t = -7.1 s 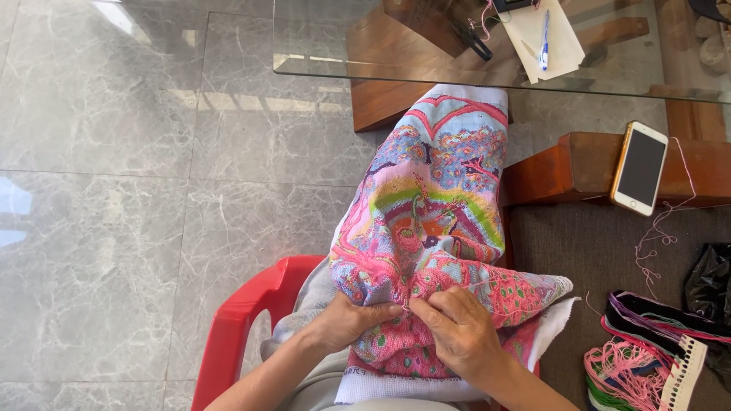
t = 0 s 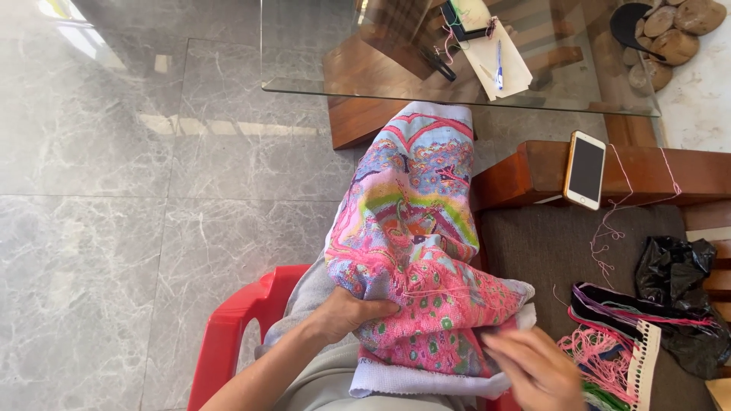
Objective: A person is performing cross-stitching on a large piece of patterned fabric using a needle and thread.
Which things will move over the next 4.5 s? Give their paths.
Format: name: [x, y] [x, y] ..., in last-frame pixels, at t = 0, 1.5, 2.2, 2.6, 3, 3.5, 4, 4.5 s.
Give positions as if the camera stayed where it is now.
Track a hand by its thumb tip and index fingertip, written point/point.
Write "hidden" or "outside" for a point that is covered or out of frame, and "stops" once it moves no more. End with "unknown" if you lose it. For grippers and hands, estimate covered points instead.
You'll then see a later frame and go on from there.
needle with pink thread: [477, 333] [527, 371] [399, 314] [401, 311] [402, 308] [401, 313] [400, 316] [410, 324]
left hand: [398, 307]/[400, 280] [398, 307]/[403, 284] [391, 318]/[396, 302] [394, 316]/[398, 299] [397, 315]/[397, 294] [396, 322]/[398, 299] [393, 313]/[399, 307] [405, 322]/[409, 315]
right hand: [488, 364]/[481, 351] [673, 365]/[656, 356] [410, 322]/[407, 308] [411, 319]/[406, 308] [412, 315]/[407, 310] [413, 317]/[405, 311] [412, 321]/[405, 315] [417, 333]/[415, 326]

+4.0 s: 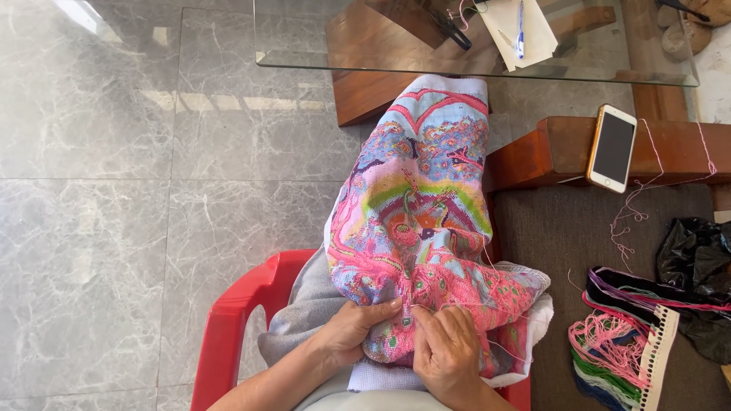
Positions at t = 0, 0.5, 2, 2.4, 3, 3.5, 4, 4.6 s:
needle with pink thread: [410, 308] [421, 317] [413, 289] [399, 276] [539, 109] [432, 240] [418, 227] [408, 294]
left hand: [403, 303]/[409, 296] [415, 313]/[420, 305] [400, 311]/[403, 289] [400, 312]/[405, 287] [390, 310]/[398, 278] [386, 310]/[394, 276] [393, 310]/[400, 281] [399, 300]/[407, 276]
right hand: [423, 314]/[415, 308] [428, 326]/[426, 319] [416, 309]/[419, 280] [404, 298]/[401, 277] [586, 70]/[575, 91] [484, 226]/[468, 194] [422, 223]/[426, 230] [421, 301]/[412, 293]

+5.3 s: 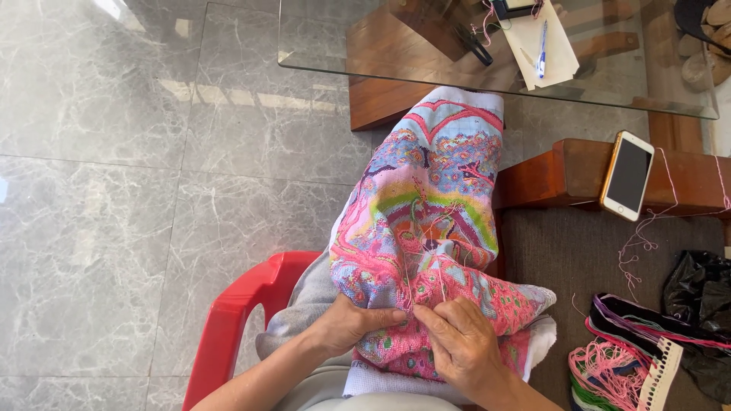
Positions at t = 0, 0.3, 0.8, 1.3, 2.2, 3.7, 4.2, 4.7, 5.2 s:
needle with pink thread: [412, 308] [413, 309] [415, 309] [415, 310] [422, 320] outside [415, 315] stops
left hand: [406, 314]/[412, 285] [408, 314]/[413, 283] [410, 311]/[412, 289] [406, 313]/[411, 302] [424, 334]/[427, 309] [409, 328]/[414, 299] [408, 330]/[413, 305] [409, 329]/[414, 302] [406, 316]/[409, 308]
right hand: [428, 316]/[417, 305] [430, 316]/[419, 305] [427, 314]/[421, 306] [422, 314]/[418, 307] [425, 329]/[428, 316] [583, 403]/[577, 385] [426, 325]/[423, 312] [431, 322]/[423, 312] [424, 318]/[423, 310]

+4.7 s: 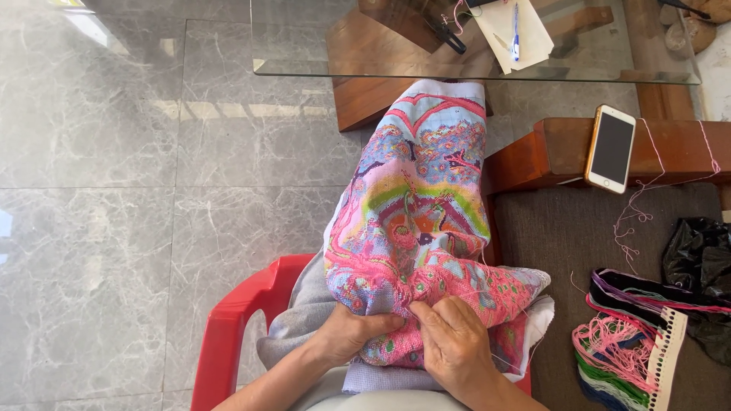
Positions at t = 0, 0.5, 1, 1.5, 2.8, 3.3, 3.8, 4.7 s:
needle with pink thread: [409, 306] [409, 303] [409, 305] [412, 308] [404, 295] [498, 334] [608, 380] [412, 312]
left hand: [403, 320]/[406, 293] [399, 308]/[402, 299] [399, 309]/[405, 299] [403, 311]/[410, 300] [413, 333]/[413, 311] [401, 316]/[403, 288] [406, 315]/[409, 288] [403, 315]/[410, 300]

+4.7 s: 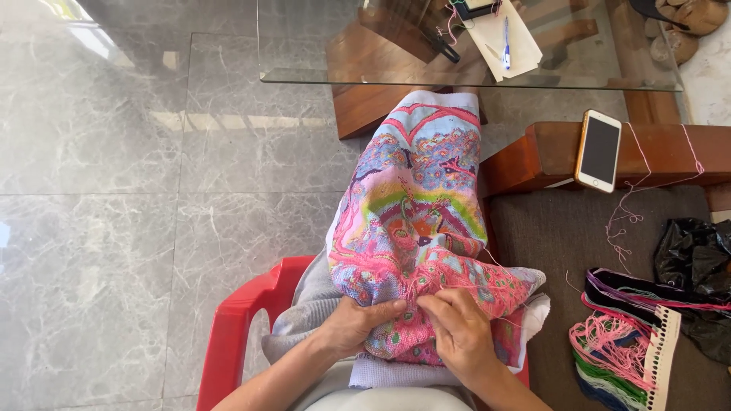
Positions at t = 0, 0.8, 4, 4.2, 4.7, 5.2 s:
colorful cross-stitch fabric: [415, 244] [417, 243] [431, 252] stops
needle with pink thread: [415, 300] [416, 301] outside [479, 320] [438, 310] [438, 311]
left hand: [406, 303]/[412, 289] [410, 302]/[411, 281] [435, 315]/[436, 288] [431, 318]/[432, 291] [428, 320]/[433, 299] [429, 321]/[431, 299]
right hand: [427, 311]/[421, 301] [426, 308]/[420, 300] outside [496, 332]/[494, 323] [450, 321]/[444, 310] [452, 322]/[443, 312]

